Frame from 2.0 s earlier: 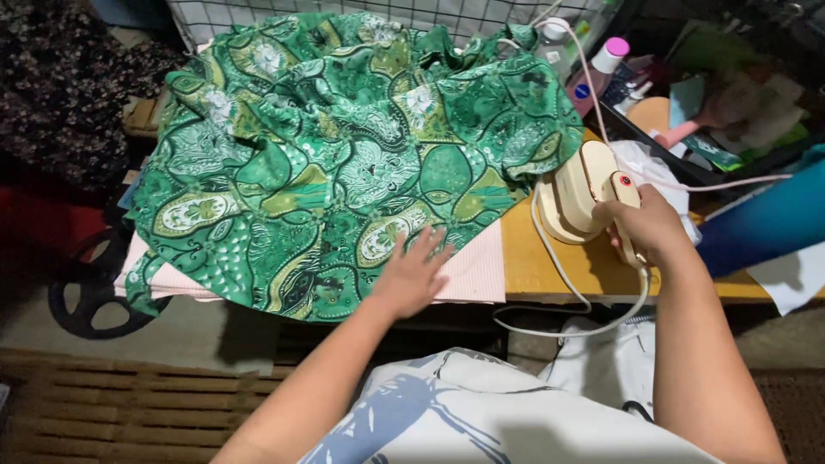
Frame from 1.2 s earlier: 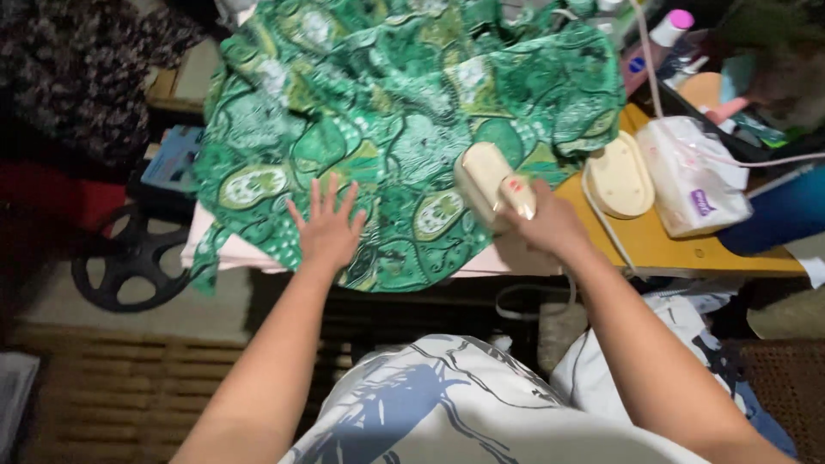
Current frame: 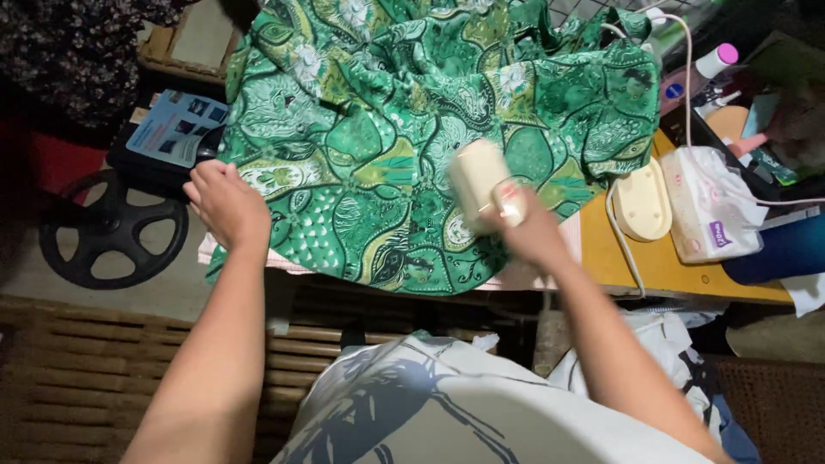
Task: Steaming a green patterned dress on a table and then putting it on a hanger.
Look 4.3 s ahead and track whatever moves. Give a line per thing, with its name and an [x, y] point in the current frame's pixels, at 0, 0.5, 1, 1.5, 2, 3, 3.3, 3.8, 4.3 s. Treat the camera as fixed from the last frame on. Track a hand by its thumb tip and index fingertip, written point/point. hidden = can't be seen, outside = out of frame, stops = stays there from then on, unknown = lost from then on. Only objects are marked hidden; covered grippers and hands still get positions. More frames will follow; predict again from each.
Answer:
cream handheld steam iron: [486, 186] [520, 132] [433, 241] [531, 217] [530, 168] [472, 139] [443, 134] [452, 191] [512, 238]
left hand: [235, 169]/[227, 172] [216, 157]/[207, 161] [284, 155]/[265, 119] [404, 197]/[397, 163] [391, 193]/[374, 157] [338, 190]/[319, 158] stops
right hand: [484, 215]/[506, 196] [512, 148]/[533, 141] [454, 271]/[471, 246] [543, 236]/[566, 222] [540, 187]/[566, 171] [478, 162]/[501, 138] [453, 164]/[475, 135] [466, 219]/[482, 190] [532, 266]/[546, 238]

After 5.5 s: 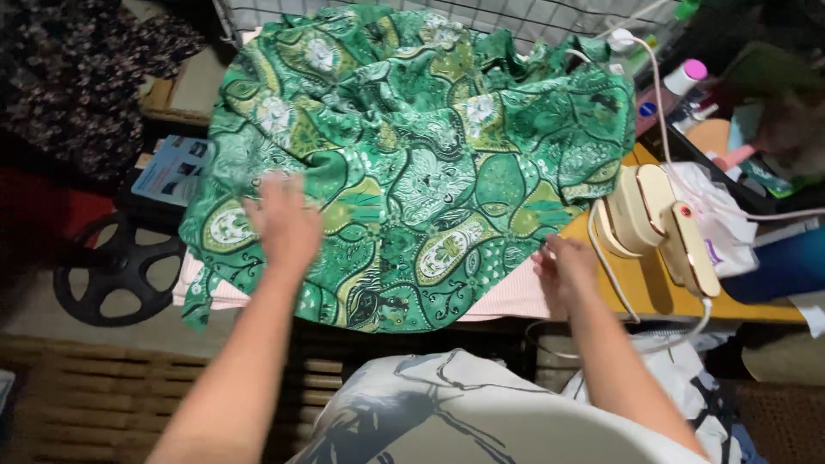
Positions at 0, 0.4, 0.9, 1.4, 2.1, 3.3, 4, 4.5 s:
green patterned dress: [397, 161] [389, 153] [389, 122] [376, 119] [368, 157] [375, 160] [364, 117] [368, 124]
left hand: [313, 210]/[295, 175] [229, 196]/[175, 177] [275, 204]/[226, 178] [269, 204]/[256, 202] [276, 231]/[275, 221] [259, 114]/[224, 82] [300, 111]/[265, 79] [400, 203]/[388, 164]
right hand: [547, 236]/[552, 242] [528, 171]/[535, 191] [538, 150]/[550, 157] [427, 197]/[434, 191] [490, 252]/[493, 260] [446, 124]/[442, 100] [451, 98]/[451, 57] [498, 186]/[510, 173]

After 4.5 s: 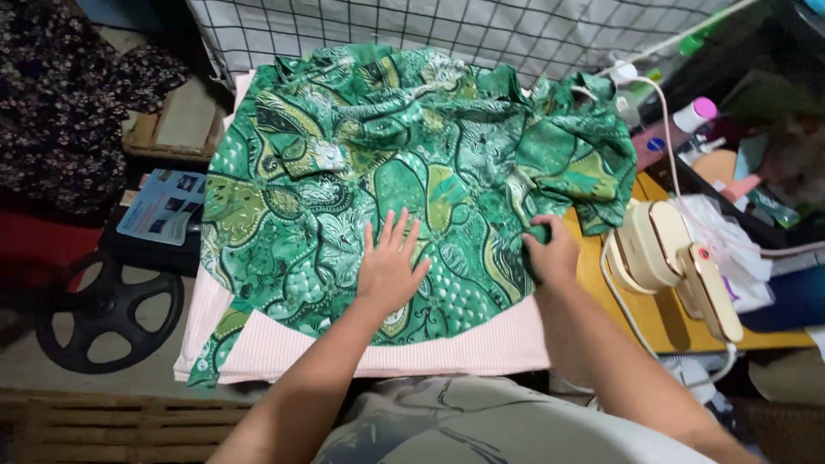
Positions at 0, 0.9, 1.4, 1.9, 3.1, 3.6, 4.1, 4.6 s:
green patterned dress: [400, 187] [406, 216] [406, 216] [406, 216] [406, 216] [417, 212] [415, 209] [413, 206]
cream handheld steam iron: [670, 254] [674, 271] [497, 310] [506, 249] [451, 302] [428, 320] [437, 221] [421, 202]
left hand: [428, 262]/[416, 220] [410, 356]/[414, 331] [412, 300]/[407, 281] [337, 303]/[318, 267] [300, 297]/[277, 268] [259, 273]/[199, 262] [213, 257]/[208, 261] [218, 255]/[210, 253]
right hand: [524, 236]/[536, 223] [678, 287]/[698, 303] [517, 350]/[537, 329] [506, 280]/[534, 267] [471, 338]/[488, 308] [448, 359]/[466, 323] [447, 250]/[469, 227] [436, 227]/[458, 207]

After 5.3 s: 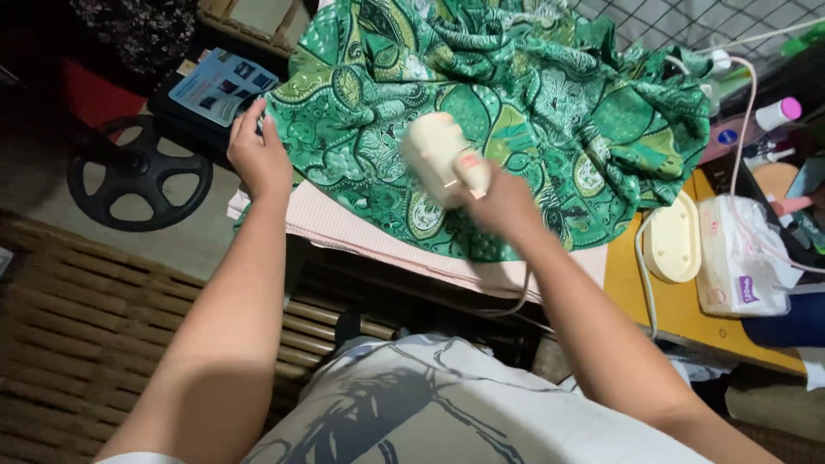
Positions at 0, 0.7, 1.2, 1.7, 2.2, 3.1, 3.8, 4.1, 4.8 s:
green patterned dress: [474, 116] [481, 117] [481, 117] [481, 117] [479, 117] [475, 110] [467, 125] [488, 130] [479, 122]
cream handheld steam iron: [445, 159] [514, 250] [736, 255] [723, 239] [715, 247] stops
left hand: [268, 118]/[264, 101] [467, 180]/[473, 157] [489, 201]/[487, 161] [467, 254]/[476, 211] [509, 276]/[501, 280] [395, 150]/[411, 152] [315, 151]/[337, 137] [249, 124]/[263, 106] [304, 166]/[287, 168]
right hand: [455, 191]/[479, 170] [522, 285]/[543, 269] [729, 275]/[742, 285] [699, 262]/[746, 251] [522, 225]/[515, 226] [534, 203]/[521, 206] [568, 243]/[562, 240] [608, 246]/[600, 240] [627, 222]/[607, 215]

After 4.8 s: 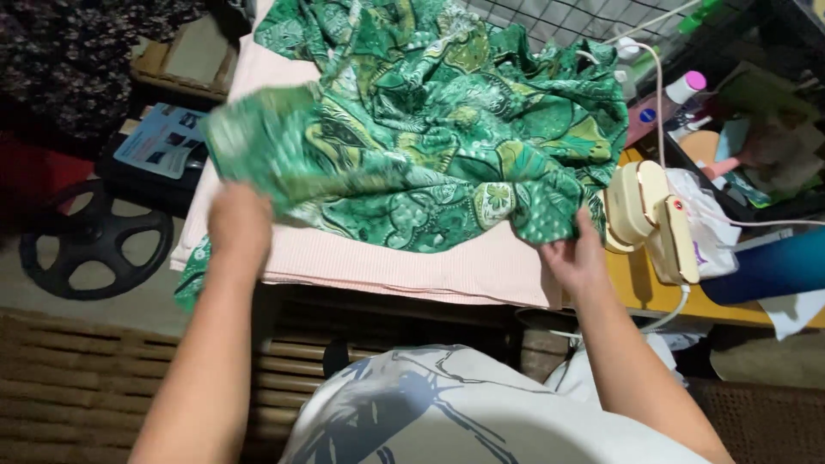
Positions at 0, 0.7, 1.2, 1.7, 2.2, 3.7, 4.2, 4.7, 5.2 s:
green patterned dress: [432, 135] [449, 149] [484, 158] [450, 149] [431, 161] [442, 124] [437, 126] stops
left hand: [268, 199]/[253, 202] [352, 134]/[331, 133] [396, 1]/[426, 32] [251, 109]/[282, 95] [313, 154]/[327, 160] [333, 132]/[328, 122] [337, 148]/[332, 154] [343, 171]/[332, 174] [343, 170]/[315, 146]
right hand: [584, 209]/[566, 205] [418, 289]/[412, 284] [621, 199]/[614, 200] [516, 312]/[509, 292] [531, 177]/[528, 195] [514, 205]/[546, 202] [502, 232]/[542, 214] [507, 296]/[533, 263] [648, 232]/[684, 229]

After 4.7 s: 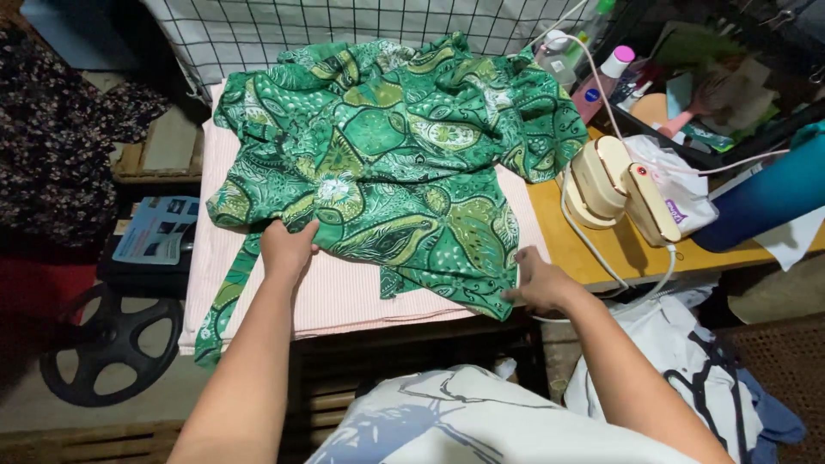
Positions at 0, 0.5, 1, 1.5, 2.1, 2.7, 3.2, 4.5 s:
green patterned dress: [393, 161] [392, 162] [392, 162] [387, 159] [388, 161] [387, 161] [393, 155] [377, 151]
cream handheld steam iron: [619, 183] [614, 182] [572, 193] [443, 188] [403, 181] [361, 202] [519, 233] [446, 251]
left hand: [316, 221]/[307, 227] [313, 222]/[282, 207] [445, 324]/[456, 307] [295, 223]/[242, 206] [282, 218]/[280, 206] [291, 226]/[273, 209] [306, 195]/[289, 177] [340, 229]/[343, 208]
right hand: [504, 296]/[521, 258] [620, 199]/[654, 186] [587, 219]/[603, 205] [459, 207]/[472, 186] [420, 201]/[433, 181] [382, 224]/[399, 201] [528, 260]/[549, 247] [465, 282]/[480, 263]

